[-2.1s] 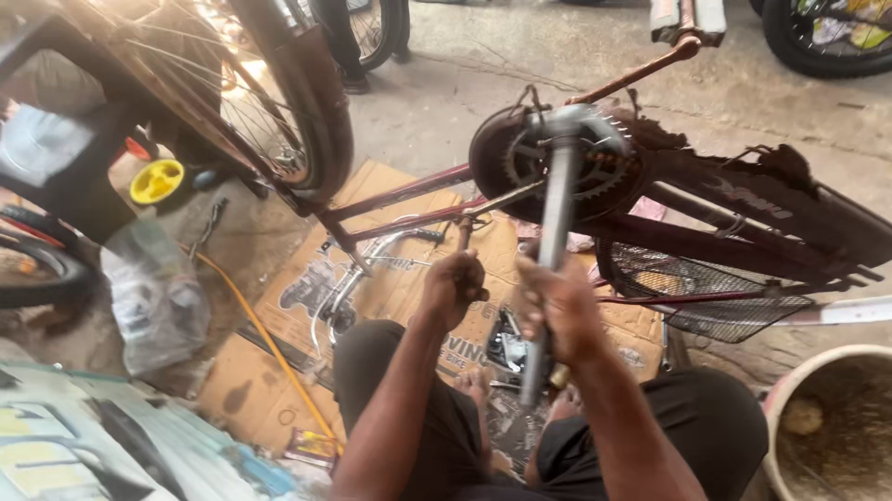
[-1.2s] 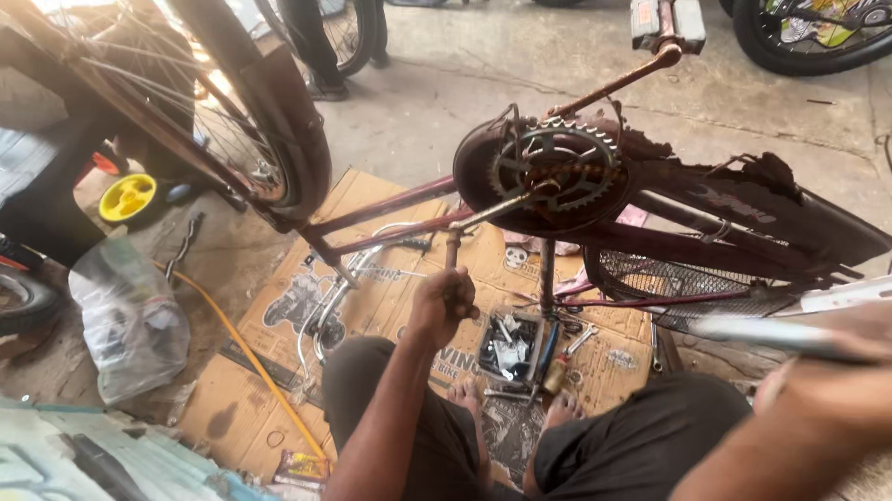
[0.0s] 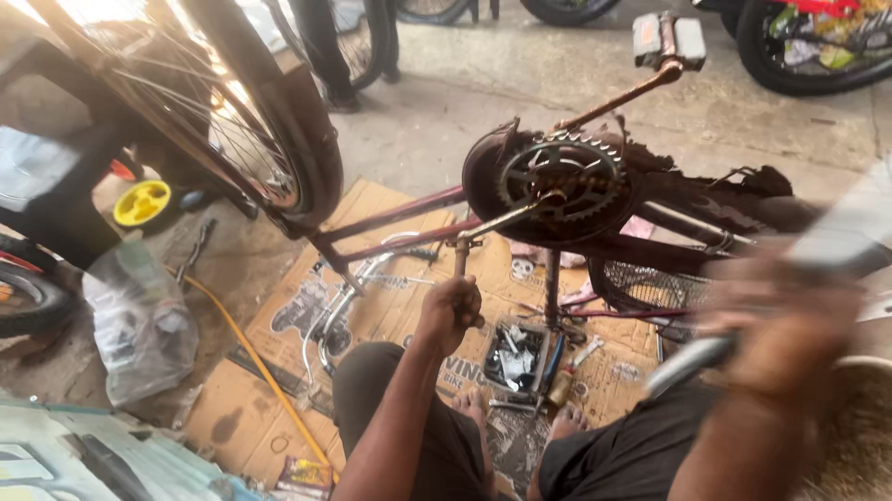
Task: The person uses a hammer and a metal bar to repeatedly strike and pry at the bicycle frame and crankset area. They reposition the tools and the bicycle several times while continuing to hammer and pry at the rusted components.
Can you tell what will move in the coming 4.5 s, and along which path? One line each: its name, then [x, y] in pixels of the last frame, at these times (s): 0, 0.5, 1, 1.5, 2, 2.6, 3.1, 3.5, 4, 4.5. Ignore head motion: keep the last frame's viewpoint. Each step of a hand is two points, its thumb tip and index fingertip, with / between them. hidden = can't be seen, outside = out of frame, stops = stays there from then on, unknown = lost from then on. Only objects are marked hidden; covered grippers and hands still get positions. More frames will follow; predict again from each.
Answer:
metal claw hammer: [822, 250] [658, 140] [663, 247] [753, 305] [567, 181] [532, 198] [581, 180] [627, 164] [746, 276] [747, 351]
rusty maroon bicycle: [544, 206] [536, 210] [541, 206] [542, 206] [538, 202] [523, 211] [544, 211] stops
left hand: [471, 275]/[470, 293] [469, 279]/[471, 295] [467, 280]/[472, 288] [470, 284]/[475, 301] [470, 286]/[472, 302] [476, 282]/[482, 299] [475, 294]/[483, 309] [470, 280]/[479, 303] [474, 290]/[481, 309] [479, 293]/[486, 315]
right hand: [767, 286]/[758, 281] [605, 198]/[612, 197] [621, 298]/[634, 288] [721, 361]/[683, 353] [559, 247]/[537, 264] [529, 261]/[520, 271] outside/[852, 360] [620, 232]/[591, 247] [609, 273]/[595, 288] [814, 299]/[771, 288]

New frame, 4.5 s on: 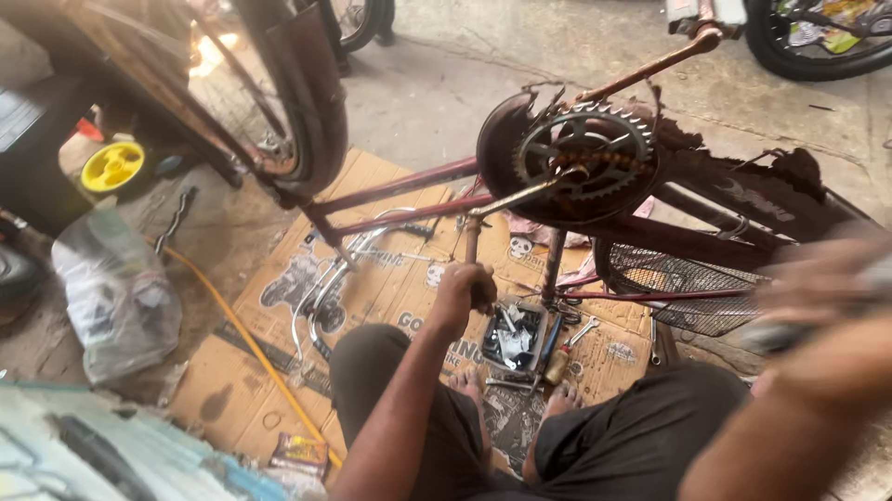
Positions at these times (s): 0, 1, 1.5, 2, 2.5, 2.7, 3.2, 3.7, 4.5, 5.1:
metal claw hammer: [787, 331] [845, 294] [532, 188] [568, 226] [721, 246] [719, 244] [700, 243] [682, 244] [680, 247] [673, 253]
left hand: [486, 268]/[492, 291] [482, 267]/[490, 290] [477, 270]/[488, 289] [485, 261]/[489, 285] [446, 236]/[446, 239] [452, 239]/[458, 246] [456, 240]/[461, 245] [455, 240]/[459, 247] [454, 239]/[460, 246] [493, 217]/[472, 212]
right hand: [869, 278]/[818, 265] outside/[817, 301] [518, 257]/[513, 262] [515, 300]/[528, 305] [644, 291]/[648, 291] [646, 290]/[649, 293] [638, 291]/[641, 291] [629, 292]/[635, 293] [628, 295]/[636, 292] [625, 299]/[631, 296]

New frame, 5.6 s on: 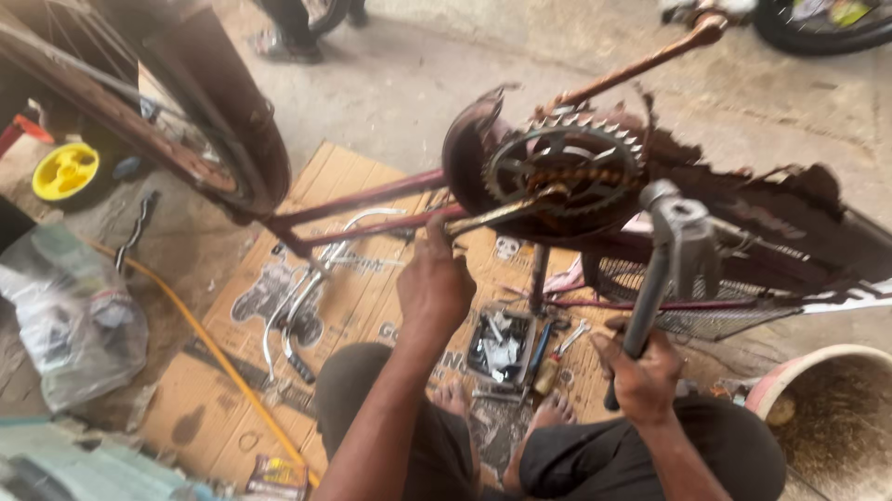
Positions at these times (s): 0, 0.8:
metal claw hammer: [655, 278] [621, 278]
rusty maroon bicycle: [544, 198] [567, 188]
right hand: [601, 337]/[607, 328] [578, 333]/[586, 326]

